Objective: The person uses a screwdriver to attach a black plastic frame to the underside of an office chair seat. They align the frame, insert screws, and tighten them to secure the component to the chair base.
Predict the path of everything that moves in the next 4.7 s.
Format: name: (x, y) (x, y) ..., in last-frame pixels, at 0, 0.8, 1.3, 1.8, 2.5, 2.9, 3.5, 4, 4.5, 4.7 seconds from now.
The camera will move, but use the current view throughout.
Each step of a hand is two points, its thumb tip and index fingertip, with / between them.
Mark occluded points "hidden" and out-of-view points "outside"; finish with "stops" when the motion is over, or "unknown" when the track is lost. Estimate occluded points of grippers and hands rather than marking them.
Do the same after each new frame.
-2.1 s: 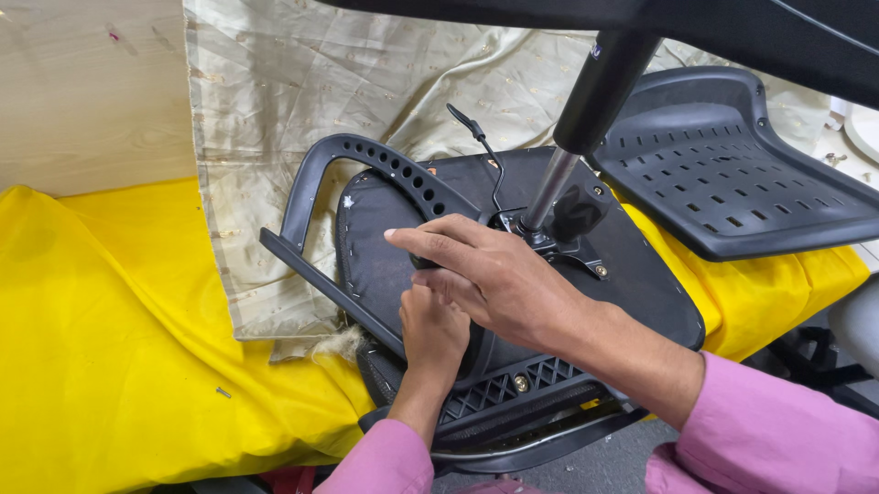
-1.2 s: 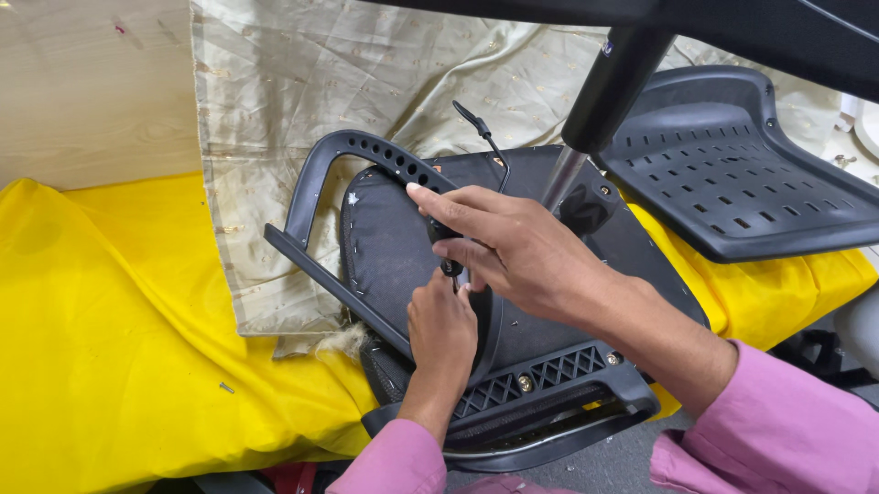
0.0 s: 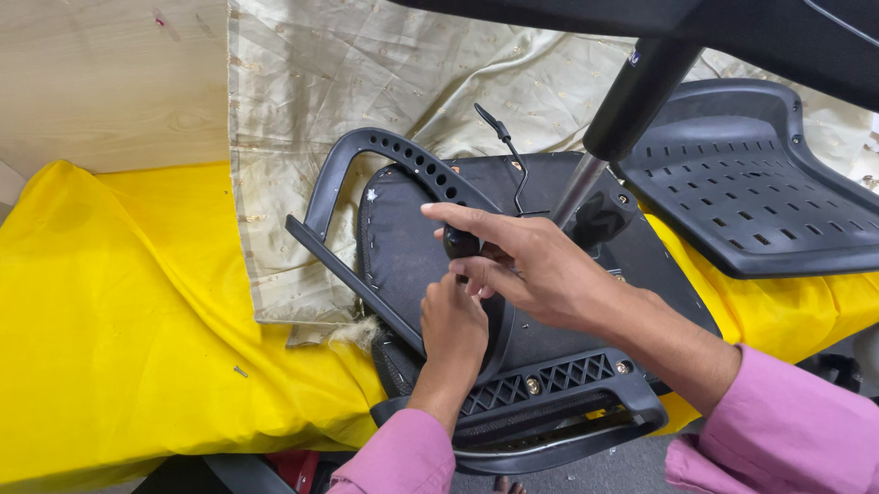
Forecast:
black-handled screwdriver: (460, 250) (470, 248) (513, 241) (636, 352) (544, 320) (536, 321) (592, 380) (568, 358) (560, 364) (559, 365)
black plastic armrest frame: (445, 187) (440, 186) (452, 193) (455, 195) (461, 195) (464, 194) (473, 192) stops
small metal screw: hidden hidden hidden hidden hidden hidden (487, 290) (527, 271) (528, 262) (524, 272)
left hand: (472, 285)/(467, 287) (475, 286)/(469, 291) (473, 290)/(468, 287) (473, 284)/(459, 286) (473, 283)/(461, 284) (475, 282)/(453, 268) (504, 286)/(500, 274) (524, 274)/(532, 264) (524, 262)/(531, 255) (518, 255)/(524, 253)
right hand: (463, 273)/(431, 204) (458, 264)/(432, 195) (511, 204)/(548, 188) (597, 282)/(604, 286) (523, 321)/(539, 321) (523, 328)/(535, 326) (543, 304)/(546, 312) (542, 268)/(535, 277) (541, 259)/(532, 275) (539, 256)/(530, 276)

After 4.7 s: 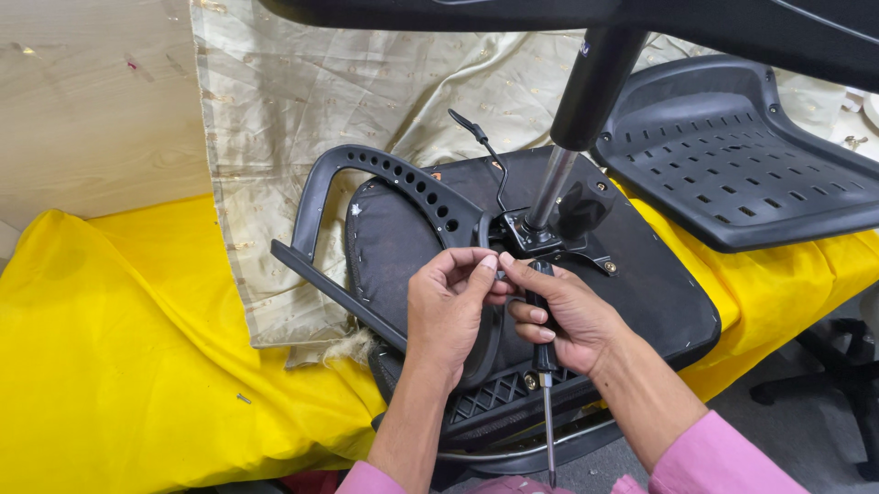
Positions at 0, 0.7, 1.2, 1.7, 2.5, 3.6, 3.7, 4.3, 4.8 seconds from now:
black-handled screwdriver: (544, 362) (541, 349) (546, 340) (549, 336) (547, 351) (544, 388) (542, 387) (541, 312) (542, 371)
small metal screw: (500, 274) (494, 239) (501, 222) (502, 221) (496, 239) (491, 276) (490, 275) (467, 283) (474, 293)
left hand: (491, 259)/(498, 256) (481, 234)/(485, 224) (489, 219)/(483, 194) (493, 219)/(488, 200) (487, 238)/(483, 221) (485, 278)/(482, 262) (483, 279)/(481, 263) (461, 287)/(454, 275) (469, 299)/(462, 284)
right hand: (512, 257)/(506, 278) (512, 232)/(509, 261) (520, 213)/(513, 244) (520, 223)/(513, 237) (514, 240)/(507, 253) (507, 278)/(505, 301) (507, 278)/(504, 301) (487, 221)/(531, 164) (477, 286)/(484, 289)

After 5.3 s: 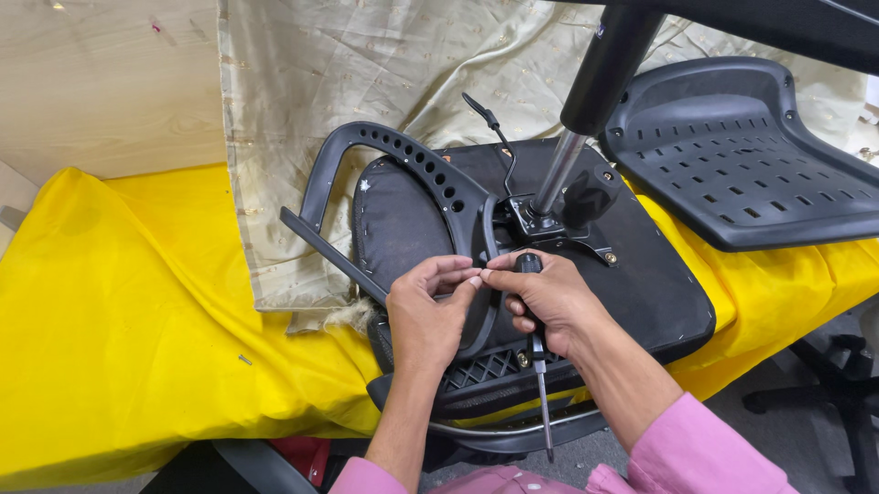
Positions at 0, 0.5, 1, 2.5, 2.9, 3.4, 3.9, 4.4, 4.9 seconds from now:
black-handled screwdriver: (537, 351) (541, 354) (550, 386) (447, 283) (448, 281) (448, 279) (458, 274) (463, 275) (460, 265)
black plastic armrest frame: (445, 185) (445, 185) (445, 185) (444, 212) (440, 203) (439, 197) (441, 191) (437, 197) (433, 203)
small metal screw: (481, 274) (479, 274) (484, 307) hidden hidden hidden (450, 299) stops
left hand: (474, 280)/(469, 262) (474, 279)/(466, 263) (477, 310)/(454, 276) (431, 296)/(431, 278) (431, 299)/(429, 275) (435, 298)/(433, 291) (441, 296)/(433, 285) (446, 304)/(439, 287) (447, 308)/(439, 288)
right hand: (489, 273)/(492, 269) (482, 269)/(488, 279) (493, 302)/(491, 306) (447, 304)/(445, 286) (450, 305)/(454, 288) (454, 306)/(452, 289) (458, 301)/(457, 285) (452, 302)/(460, 288) (455, 295)/(457, 279)

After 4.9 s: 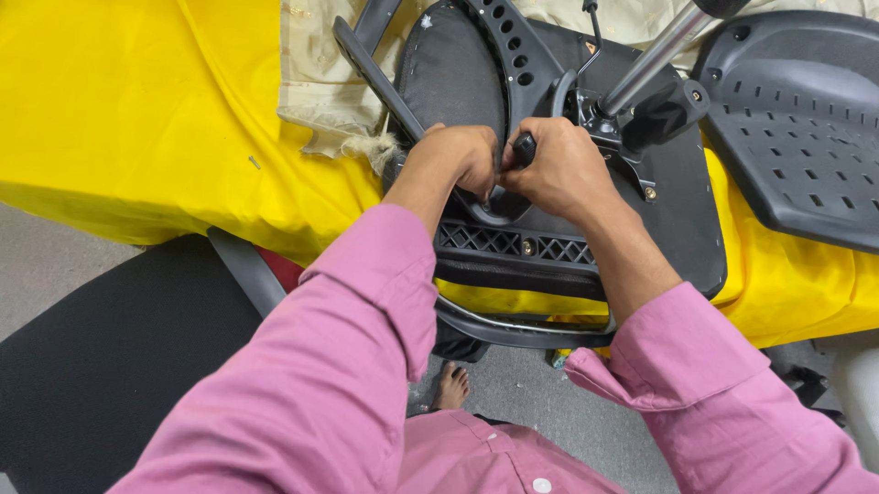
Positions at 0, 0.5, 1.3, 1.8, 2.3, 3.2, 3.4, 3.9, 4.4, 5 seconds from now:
black-handled screwdriver: (523, 150) (521, 150) (562, 201) (562, 207) (551, 159) (575, 132) (584, 130) (579, 136) (535, 128) (495, 161)
small metal screw: (497, 181) (490, 187) (492, 152) (504, 147) (503, 149) hidden hidden hidden hidden hidden
left hand: (485, 195)/(483, 174) (456, 167)/(391, 167) (465, 157)/(462, 166) (469, 158)/(459, 167) (459, 157)/(463, 173) (508, 201)/(459, 144) (514, 205)/(466, 146) (520, 202)/(471, 148) (513, 215)/(447, 157) (507, 213)/(455, 175)
right hand: (504, 180)/(513, 164) (493, 178)/(508, 163) (494, 152)/(514, 146) (506, 147)/(523, 144) (508, 149)/(523, 149) (540, 112)/(552, 113) (555, 109)/(566, 111) (560, 109)/(572, 113) (523, 167)/(529, 146) (496, 198)/(483, 176)

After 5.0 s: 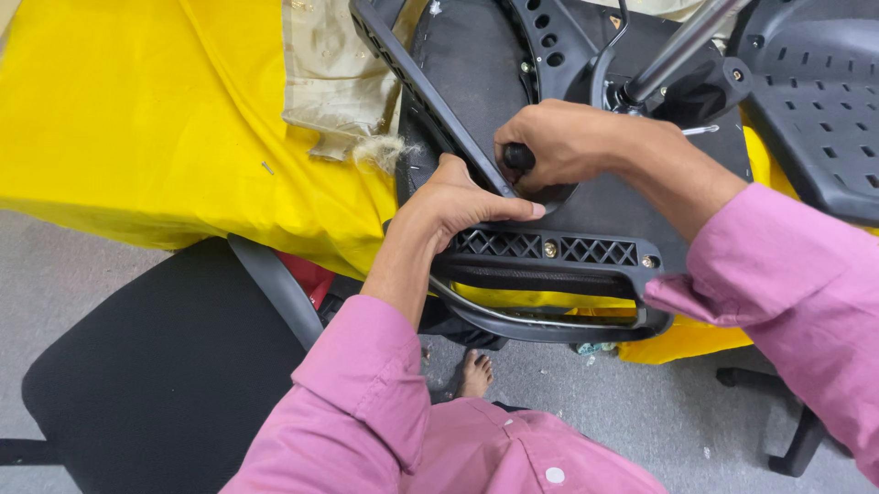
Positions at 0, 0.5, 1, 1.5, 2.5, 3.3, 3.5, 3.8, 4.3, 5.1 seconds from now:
black-handled screwdriver: (522, 156) (531, 118) (573, 182) (549, 183) (638, 129) (636, 187) (644, 181) (662, 184) (541, 139) (529, 158)
black plastic armrest frame: (552, 52) (549, 51) (555, 33) (559, 25) (559, 22) (557, 23) (556, 28) stops
small metal screw: hidden hidden hidden hidden (587, 137) (604, 199) hidden hidden hidden hidden
left hand: (537, 212)/(479, 171) (536, 210)/(471, 169) (517, 179)/(507, 159) (513, 174)/(500, 151) (509, 168)/(501, 147) (515, 181)/(485, 151) (521, 186)/(486, 151) (527, 193)/(480, 157) (524, 196)/(483, 150) (525, 198)/(486, 149)
right hand: (524, 195)/(509, 172) (527, 154)/(514, 138) (548, 197)/(556, 185) (526, 192)/(538, 180) (601, 144)/(615, 166) (606, 200)/(613, 196) (612, 184)/(620, 185) (597, 130)/(599, 128) (529, 162)/(531, 152) (533, 185)/(525, 171)

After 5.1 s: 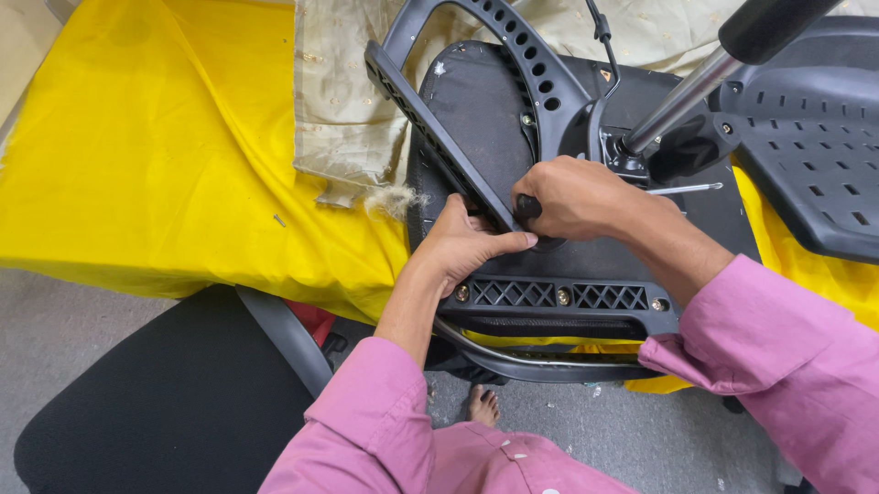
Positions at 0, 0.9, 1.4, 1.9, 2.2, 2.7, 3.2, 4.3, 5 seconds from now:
black-handled screwdriver: (530, 206) (526, 206) (524, 201) (526, 202) (524, 198) (523, 195) (533, 146) (645, 199) (642, 200)
left hand: (529, 243)/(488, 196) (529, 243)/(488, 199) (528, 241)/(490, 195) (527, 239)/(489, 196) (528, 239)/(490, 197) (527, 240)/(493, 196) (526, 240)/(496, 199) (534, 239)/(498, 204) (536, 232)/(502, 213)
right hand: (536, 230)/(527, 217) (536, 232)/(529, 221) (541, 229)/(530, 217) (542, 228)/(532, 219) (541, 230)/(532, 216) (539, 228)/(527, 216) (503, 181)/(525, 181) (761, 131)/(720, 161) (761, 135)/(723, 164)

